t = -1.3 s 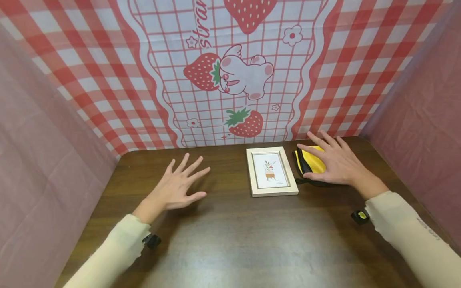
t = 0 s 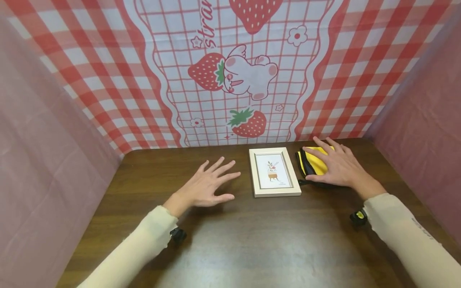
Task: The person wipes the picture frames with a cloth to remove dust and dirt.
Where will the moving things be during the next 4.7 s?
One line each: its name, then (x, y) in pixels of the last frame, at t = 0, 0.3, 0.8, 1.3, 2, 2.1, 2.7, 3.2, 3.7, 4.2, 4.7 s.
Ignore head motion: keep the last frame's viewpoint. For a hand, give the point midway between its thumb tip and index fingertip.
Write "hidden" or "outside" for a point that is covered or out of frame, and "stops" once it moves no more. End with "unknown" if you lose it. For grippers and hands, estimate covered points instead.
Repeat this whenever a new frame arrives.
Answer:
yellow and black cleaning cloth: (318, 162) (318, 162) (318, 162) (318, 162) (318, 162) (318, 162) (318, 162) (319, 160) (319, 160) (316, 154) (310, 151)
left hand: (241, 184) (245, 185) (253, 184) (258, 178) (262, 179) stops
right hand: (309, 163) (309, 163) (308, 166) (308, 168) (308, 169) (308, 171) (311, 169) (319, 166) (319, 165) (322, 156) (317, 152)

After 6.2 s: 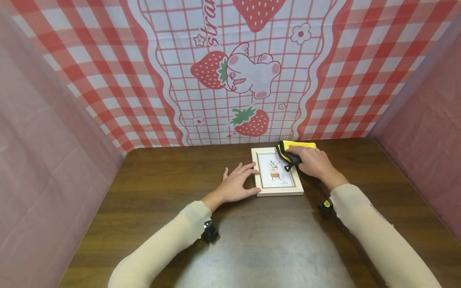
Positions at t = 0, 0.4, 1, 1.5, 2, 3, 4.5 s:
yellow and black cleaning cloth: (295, 153) (295, 153) (296, 156) (298, 162) (300, 170) (302, 175) (297, 161)
right hand: (296, 156) (295, 158) (296, 161) (298, 168) (301, 176) (303, 184) (297, 165)

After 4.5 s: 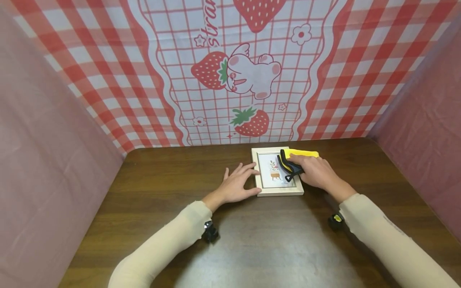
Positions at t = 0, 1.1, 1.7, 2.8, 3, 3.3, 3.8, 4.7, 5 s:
yellow and black cleaning cloth: (297, 161) (295, 153) (295, 154) (299, 165) (299, 168) (301, 171) (304, 178) (302, 176) (300, 171)
right hand: (297, 166) (294, 157) (294, 159) (298, 171) (298, 174) (300, 178) (302, 186) (301, 181) (299, 176)

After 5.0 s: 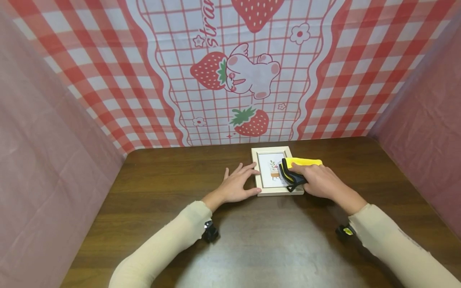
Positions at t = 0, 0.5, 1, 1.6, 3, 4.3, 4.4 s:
yellow and black cleaning cloth: (300, 170) (298, 163) (295, 156) (292, 151) (297, 152) (297, 155) (297, 156)
right hand: (299, 175) (297, 168) (294, 161) (296, 154) (302, 142) (302, 148) (302, 149)

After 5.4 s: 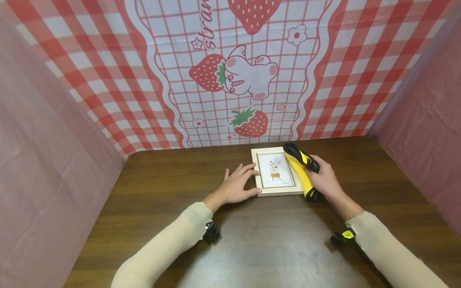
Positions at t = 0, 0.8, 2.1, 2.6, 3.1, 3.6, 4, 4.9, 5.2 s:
yellow and black cleaning cloth: (303, 170) (298, 168) (291, 154) (292, 155) (294, 161) (296, 166) (297, 170) (295, 164) (293, 158)
right hand: (308, 163) (302, 165) (295, 149) (296, 151) (297, 157) (300, 163) (302, 168) (298, 159) (295, 153)

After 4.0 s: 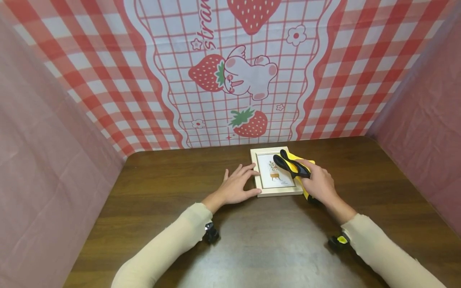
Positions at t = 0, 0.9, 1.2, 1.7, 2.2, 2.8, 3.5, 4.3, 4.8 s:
yellow and black cleaning cloth: (297, 170) (294, 164) (292, 158) (290, 154) (296, 147) (295, 146) (285, 150) (281, 149) (277, 149)
right hand: (301, 168) (297, 159) (295, 154) (293, 148) (301, 140) (300, 140) (289, 152) (284, 154) (277, 154)

